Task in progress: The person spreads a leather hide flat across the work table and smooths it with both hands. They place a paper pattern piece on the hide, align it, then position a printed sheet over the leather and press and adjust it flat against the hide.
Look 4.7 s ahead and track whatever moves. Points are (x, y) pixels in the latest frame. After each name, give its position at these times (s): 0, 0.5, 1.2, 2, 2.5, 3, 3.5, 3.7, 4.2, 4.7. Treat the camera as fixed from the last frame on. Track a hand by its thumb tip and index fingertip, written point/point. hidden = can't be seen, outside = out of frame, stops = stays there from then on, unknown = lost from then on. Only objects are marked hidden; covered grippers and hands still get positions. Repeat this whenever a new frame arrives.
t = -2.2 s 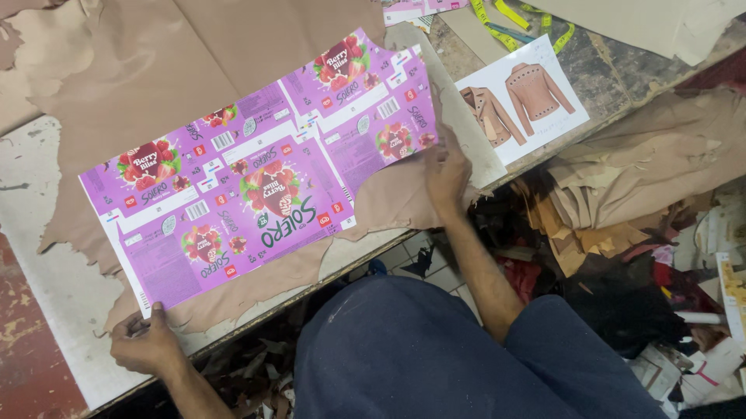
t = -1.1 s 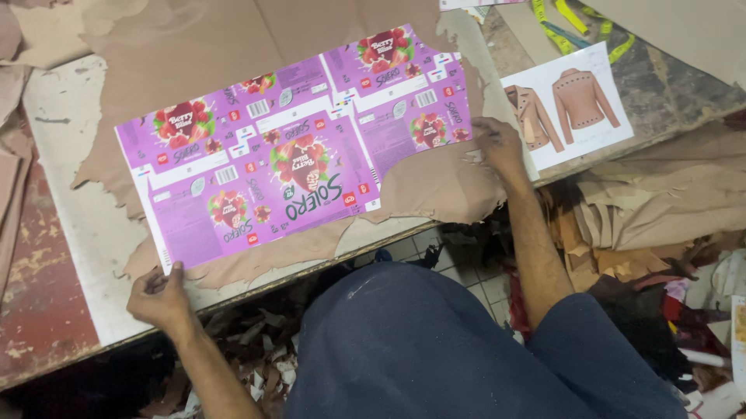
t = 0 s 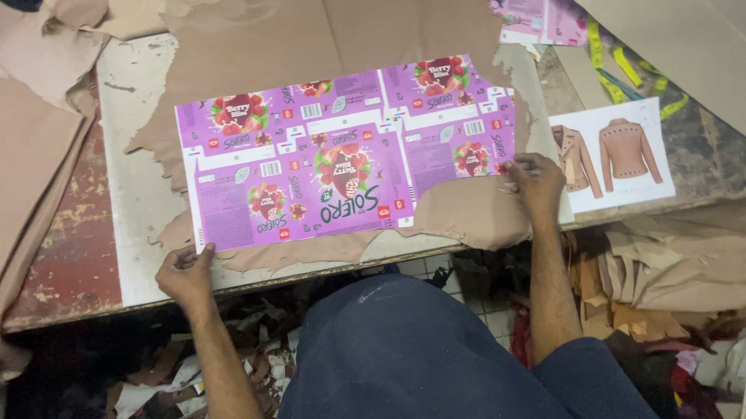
left hand: (212, 241)/(198, 244) (219, 242)/(206, 248) (221, 245)/(209, 250) (223, 243)/(211, 248) (266, 232)/(254, 227) (243, 240)/(232, 231) (209, 246)/(201, 244) (211, 245)/(202, 245) (215, 251)/(213, 234) (221, 257)/(210, 238)
right hand: (507, 165)/(517, 158) (505, 164)/(525, 155) (517, 151)/(490, 119) (517, 153)/(467, 118) (510, 147)/(444, 126) (522, 149)/(451, 125) (520, 150)/(447, 127) (517, 148)/(447, 127) (510, 160)/(440, 132) (504, 159)/(438, 137)

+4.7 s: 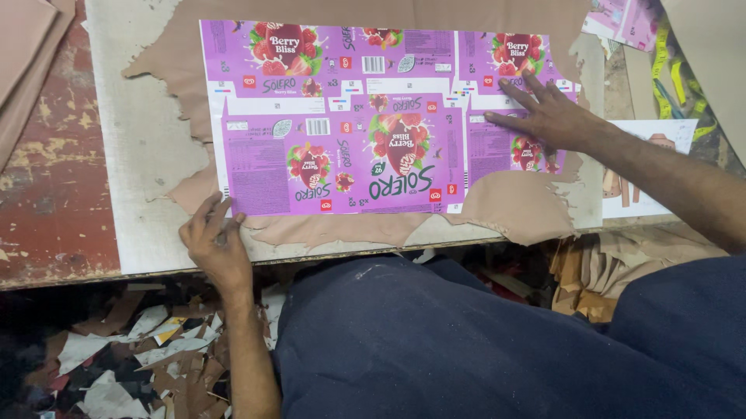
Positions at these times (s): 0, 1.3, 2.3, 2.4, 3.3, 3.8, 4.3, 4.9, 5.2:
left hand: (239, 220)/(231, 198) (244, 213)/(229, 194) (240, 216)/(222, 194) (240, 217)/(220, 194) (463, 141)/(467, 112) (550, 146)/(535, 90) (539, 148)/(527, 90) stops
right hand: (544, 153)/(486, 118) (547, 158)/(483, 112) (540, 159)/(481, 114) (542, 155)/(481, 114) (581, 117)/(591, 95) (571, 96)/(589, 87) (556, 100)/(575, 94) (559, 105)/(566, 102) (585, 97)/(592, 87)

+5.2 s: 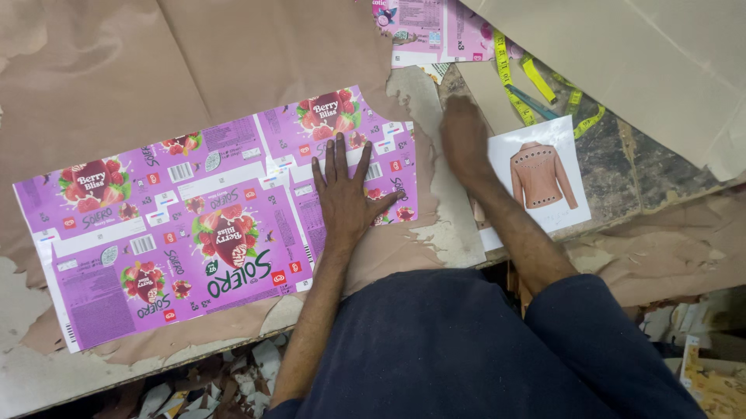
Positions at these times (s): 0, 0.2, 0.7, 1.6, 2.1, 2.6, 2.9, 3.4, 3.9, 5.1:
small white chalk piece: hidden (438, 123) hidden hidden (444, 217) (446, 219) (436, 188) (312, 288) hidden hidden
left hand: (402, 196)/(367, 143) (402, 196)/(367, 142) (402, 196)/(368, 142) (406, 196)/(370, 142) (407, 197)/(397, 161) (414, 232)/(396, 159) (411, 238)/(396, 192) (253, 281)/(235, 263) (292, 263)/(262, 228) (299, 264)/(267, 227)
right hand: (447, 120)/(449, 109) (433, 131)/(446, 116) (415, 130)/(424, 127) (414, 128)/(421, 103) (426, 224)/(444, 193) (431, 227)/(440, 194) (422, 197)/(425, 169) (328, 296)/(313, 280) (317, 292)/(313, 287) (304, 300)/(284, 297)

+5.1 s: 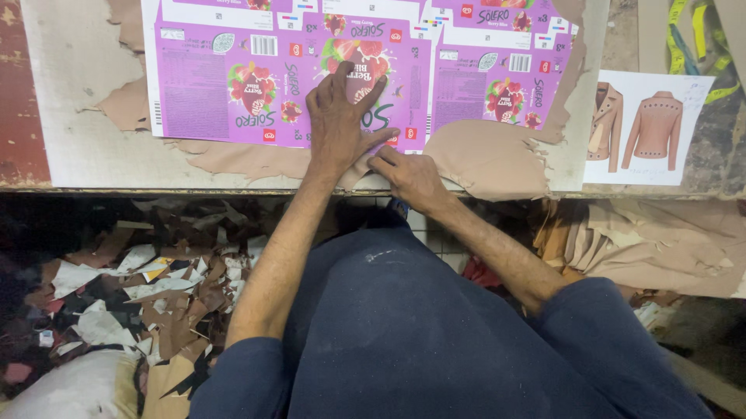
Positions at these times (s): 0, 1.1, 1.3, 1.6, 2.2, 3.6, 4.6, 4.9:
small white chalk piece: hidden hidden hidden hidden hidden hidden (569, 113) (398, 109)
left hand: (399, 136)/(383, 83) (218, 120)/(174, 96) (204, 130)/(166, 102) (199, 131)/(175, 108) (200, 130)/(173, 112) (185, 134)/(144, 117) (209, 116)/(186, 87) (189, 123)/(188, 101)
right hand: (389, 175)/(373, 164) (515, 105)/(563, 26) (514, 107)/(564, 17) (520, 107)/(563, 12) (527, 111)/(565, 18) (523, 123)/(544, 96) (560, 119)/(566, 115) (399, 110)/(402, 101)

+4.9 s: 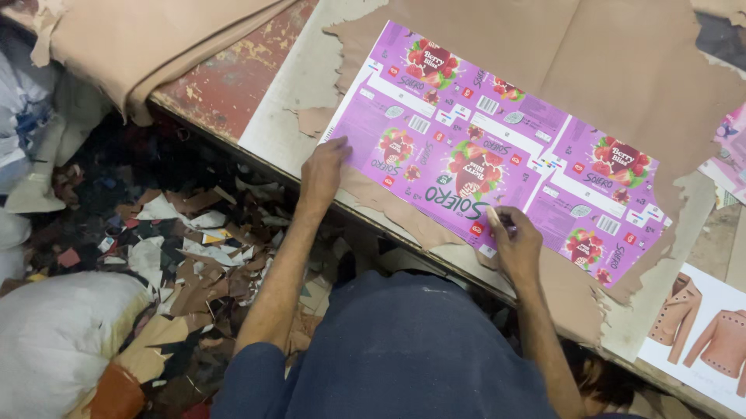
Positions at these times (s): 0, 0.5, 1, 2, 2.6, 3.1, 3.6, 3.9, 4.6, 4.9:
purple printed cardboard pattern piece: (486, 149) (489, 153) (493, 160) (481, 153) (482, 153) (482, 156) (481, 163) stops
small white chalk piece: (493, 216) (361, 177) (409, 209) (506, 274) (596, 279) (610, 290) (611, 299) stops
left hand: (340, 155)/(348, 141) (336, 129)/(354, 127) (364, 132)/(393, 128) (344, 121)/(395, 123) (343, 151)/(341, 119) (331, 163)/(324, 126) (326, 170)/(321, 135) (326, 172)/(323, 136) (328, 171)/(326, 134) (318, 155)/(327, 134)
right hand: (494, 218)/(498, 212) (372, 183)/(370, 171) (338, 173)/(336, 160) (520, 287)/(515, 273) (596, 277)/(599, 281) (605, 291)/(609, 288) (608, 300)/(611, 297) (610, 300)/(615, 299) stops

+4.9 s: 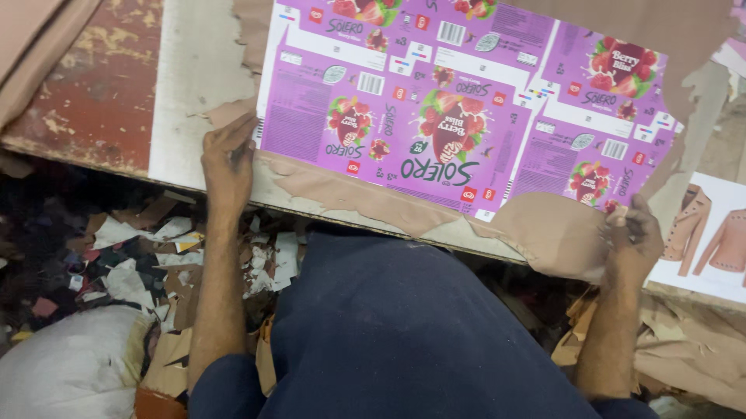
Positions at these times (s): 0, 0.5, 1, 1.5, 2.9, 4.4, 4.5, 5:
purple printed cardboard pattern piece: (459, 99) (462, 104) (463, 102) (474, 102) (501, 135) stops
left hand: (255, 148)/(257, 117) (262, 154)/(256, 127) (253, 155)/(256, 135) (252, 150)/(259, 124) (460, 184)/(405, 134) (470, 194)/(418, 129) (468, 193)/(417, 129) (460, 196)/(412, 133)
right hand: (616, 217)/(623, 213) (614, 219)/(616, 219) (602, 217)/(607, 217) (602, 222)/(603, 217) (564, 170)/(564, 163) (503, 202)/(487, 205) (507, 198)/(493, 199) (595, 200)/(591, 192)

